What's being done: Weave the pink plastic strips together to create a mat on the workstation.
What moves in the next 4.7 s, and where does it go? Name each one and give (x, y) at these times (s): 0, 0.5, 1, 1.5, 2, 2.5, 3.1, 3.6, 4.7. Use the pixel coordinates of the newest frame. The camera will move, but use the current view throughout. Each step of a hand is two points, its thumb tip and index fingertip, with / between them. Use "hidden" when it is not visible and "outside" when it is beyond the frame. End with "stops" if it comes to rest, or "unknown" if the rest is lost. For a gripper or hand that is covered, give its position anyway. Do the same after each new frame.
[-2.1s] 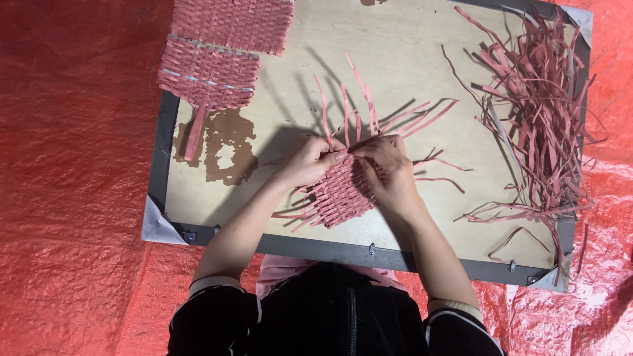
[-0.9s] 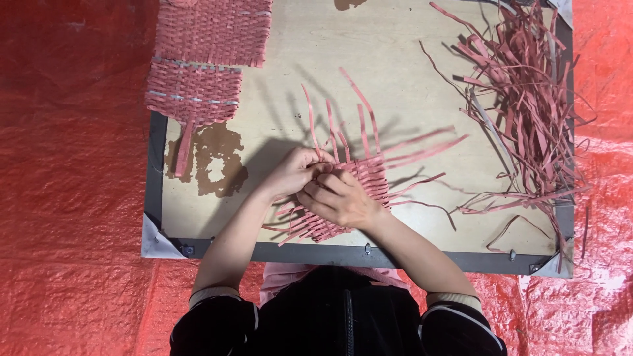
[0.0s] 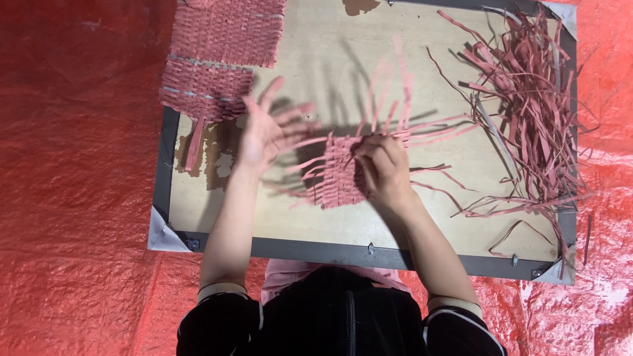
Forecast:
left hand: (239, 98)/(280, 82) (340, 163)/(342, 148) (334, 154)/(341, 157) (337, 152)/(338, 162) (336, 149)/(341, 157) (343, 155)/(347, 163) (336, 160)/(341, 163) (341, 153)/(344, 159) (352, 164)/(348, 165)
right hand: (356, 156)/(357, 152) (361, 150)/(360, 147) (361, 155)/(357, 155) (377, 151)/(380, 164) (370, 147)/(376, 157) (364, 153)/(372, 158) (364, 153)/(374, 158) (364, 151)/(368, 152) (370, 152)/(373, 157)

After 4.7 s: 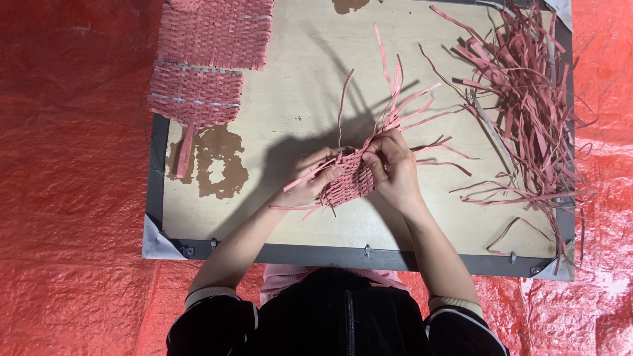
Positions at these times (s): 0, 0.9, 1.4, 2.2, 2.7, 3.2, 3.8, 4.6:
left hand: (347, 165)/(343, 166) (336, 160)/(341, 155) (342, 159)/(343, 150) (343, 161)/(340, 153) (341, 158)/(339, 151) (341, 157)/(338, 150) (338, 154)/(340, 147) (332, 137)/(344, 139)
right hand: (365, 152)/(369, 156) (351, 156)/(356, 158) (354, 151)/(359, 154) (346, 156)/(353, 158) (346, 157)/(355, 158) (343, 157)/(349, 157) (347, 151)/(348, 153) (345, 155)/(337, 151)

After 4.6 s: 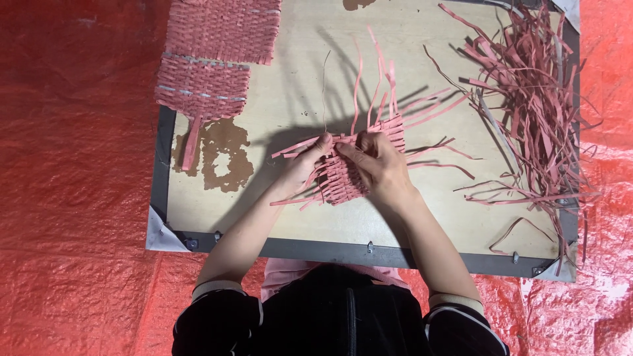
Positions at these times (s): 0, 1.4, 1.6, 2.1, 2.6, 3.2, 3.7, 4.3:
unfinished pink woven mat with loose strip ends: (360, 161) (366, 172) (368, 175) (367, 175) (370, 176) (359, 151) (352, 153) (362, 139)
left hand: (339, 135)/(350, 138) (359, 154)/(356, 154) (354, 156)/(352, 159) (346, 156)/(347, 157) (342, 152)/(343, 156) (313, 126)/(317, 126) (306, 121)/(313, 125) (238, 99)/(288, 83)
right hand: (351, 154)/(344, 150) (360, 154)/(356, 149) (362, 155)/(364, 157) (361, 151)/(368, 155) (362, 150)/(368, 147) (426, 115)/(425, 109) (399, 125)/(411, 121) (413, 118)/(424, 116)

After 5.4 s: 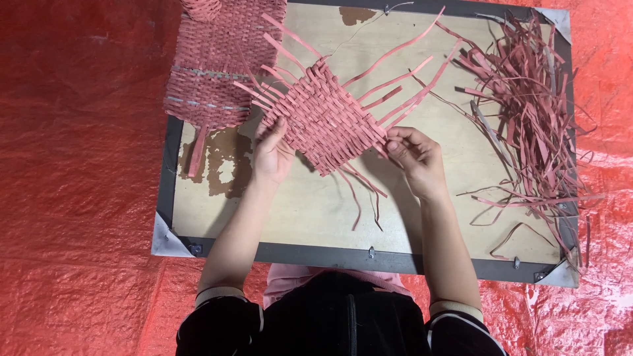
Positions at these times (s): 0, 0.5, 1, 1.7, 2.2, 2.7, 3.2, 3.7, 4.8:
unfinished pink woven mat with loose strip ends: (322, 117) (322, 119) (329, 112) (314, 101) (319, 104) (332, 114) (336, 121) (342, 130) (331, 132)
left hand: (276, 125)/(273, 116) (277, 120)/(273, 112) (300, 128)/(302, 117) (326, 139)/(322, 126) (324, 142)/(322, 128) (322, 153)/(322, 142) (322, 158)/(323, 151) (312, 147)/(308, 121) (358, 187)/(361, 157)
right hand: (385, 143)/(387, 135) (383, 148)/(389, 128) (391, 137)/(401, 122) (364, 159)/(365, 158) (400, 138)/(403, 134) (423, 134)/(435, 115) (409, 145)/(422, 139) (402, 149)/(403, 147) (371, 140)/(367, 139)

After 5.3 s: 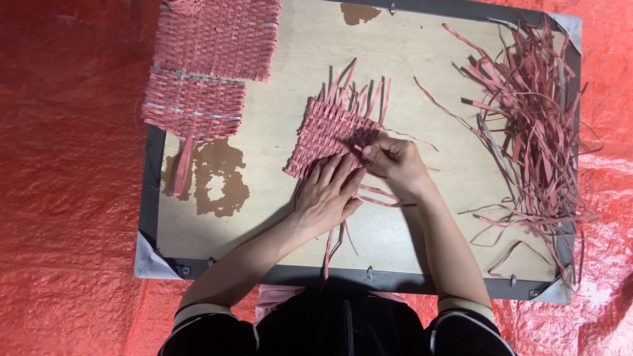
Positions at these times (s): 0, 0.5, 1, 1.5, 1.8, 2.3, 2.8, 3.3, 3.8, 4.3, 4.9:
unfinished pink woven mat with loose strip ends: (332, 144) (332, 143) (333, 145) (332, 144) (334, 145) (333, 147) (337, 153) (330, 166) stops
left hand: (358, 201)/(363, 170) (360, 201)/(364, 170) (361, 203)/(361, 175) (360, 204)/(361, 175) (362, 205)/(358, 171) (361, 207)/(358, 169) (369, 210)/(357, 176) (335, 164)/(347, 159) (344, 152)/(353, 158) (344, 155)/(352, 161) (348, 155)/(360, 162)
right hand: (366, 150)/(367, 161) (369, 161)/(371, 161) (367, 162)/(369, 162) (364, 162)/(368, 161) (372, 168)/(374, 164) (365, 169)/(367, 169) (373, 160)/(376, 154) (361, 154)/(370, 151) (359, 155)/(369, 151) stops

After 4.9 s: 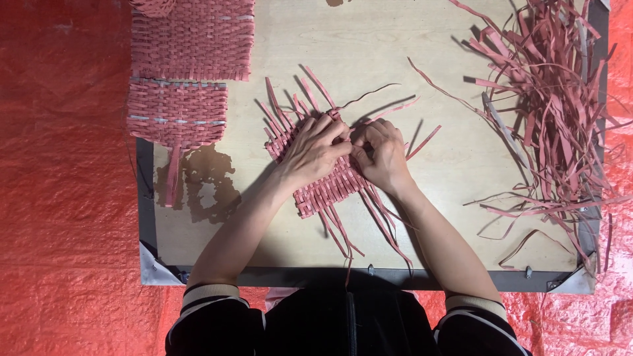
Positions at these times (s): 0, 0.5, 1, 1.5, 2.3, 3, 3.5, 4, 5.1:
left hand: (336, 145)/(349, 152) (338, 143)/(349, 152) (332, 142)/(347, 146) (332, 143)/(341, 149) (333, 142)/(342, 155) (333, 136)/(339, 146) (320, 150)/(324, 153) (324, 152)/(332, 160) (329, 150)/(335, 162)
right hand: (347, 149)/(359, 148) (348, 147)/(359, 147) (350, 155)/(356, 152) (345, 152)/(351, 149) (347, 153)/(351, 151) (347, 153)/(350, 151) (342, 151)/(345, 150) (342, 155)/(346, 153) (339, 159)/(347, 156)

